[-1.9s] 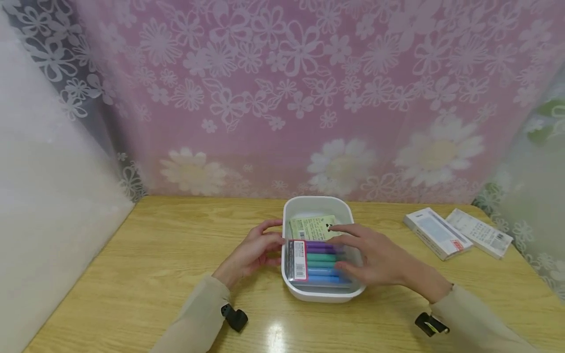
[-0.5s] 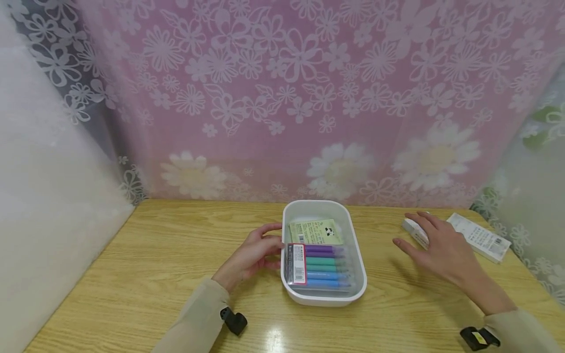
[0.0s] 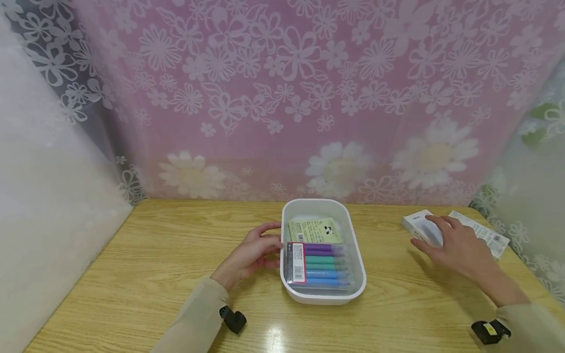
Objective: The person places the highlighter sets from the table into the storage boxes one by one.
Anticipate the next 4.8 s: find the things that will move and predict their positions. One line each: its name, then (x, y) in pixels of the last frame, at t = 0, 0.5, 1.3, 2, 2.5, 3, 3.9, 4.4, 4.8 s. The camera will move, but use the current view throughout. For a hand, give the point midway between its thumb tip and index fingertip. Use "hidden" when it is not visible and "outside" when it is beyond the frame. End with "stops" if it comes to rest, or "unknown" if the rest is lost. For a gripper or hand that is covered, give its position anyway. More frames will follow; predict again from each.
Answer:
white highlighter box with pale blue window and red sticker: (434, 235) (435, 235) (433, 234) (432, 232) (427, 229) (415, 223) (391, 218) (379, 218) (370, 220)
right hand: (424, 228) (433, 234) (431, 236) (432, 235) (428, 232) (418, 231) (396, 226) (386, 227) (377, 227)

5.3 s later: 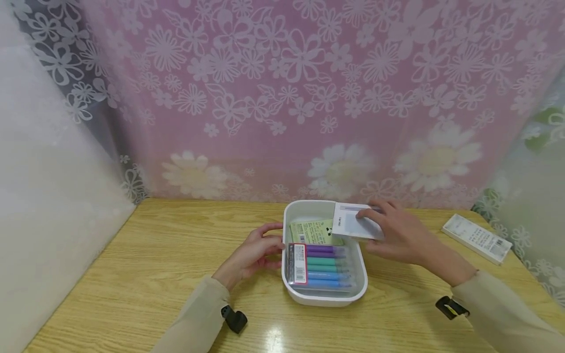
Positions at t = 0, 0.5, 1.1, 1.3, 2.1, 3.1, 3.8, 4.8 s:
white highlighter box with pale blue window and red sticker: (361, 223) (349, 222) (327, 221) (324, 220) (316, 226) stops
right hand: (369, 231) (356, 227) (335, 226) (331, 226) (326, 232) (334, 232) (350, 230) (401, 228)

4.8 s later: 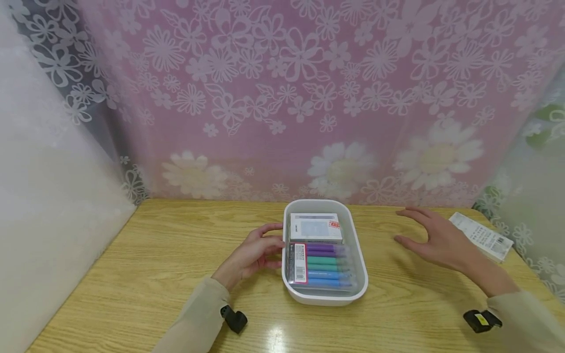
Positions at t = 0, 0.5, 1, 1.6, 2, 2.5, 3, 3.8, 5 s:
white highlighter box with printed text and barcode: (479, 235) (479, 235) (479, 235) (479, 235) (474, 235) (471, 239) (469, 242) (461, 236) (439, 231)
right hand: (401, 226) (426, 222) (443, 220) (462, 228) (468, 231) unknown

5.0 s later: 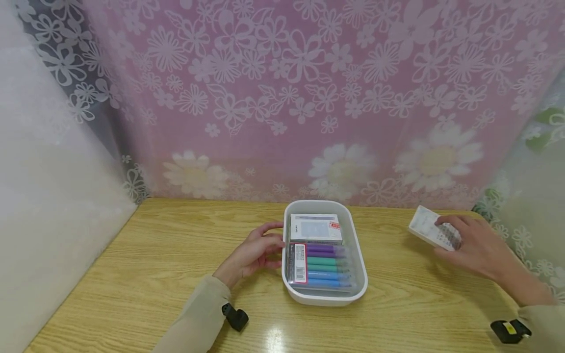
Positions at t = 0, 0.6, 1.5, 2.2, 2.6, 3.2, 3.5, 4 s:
white highlighter box with printed text and barcode: (440, 232) (425, 234) (399, 231) (379, 226) (367, 226) (350, 222) (340, 222) (326, 222)
right hand: (439, 237) (428, 242) (405, 239) (385, 235) (375, 235) (358, 231) (349, 230) (335, 228)

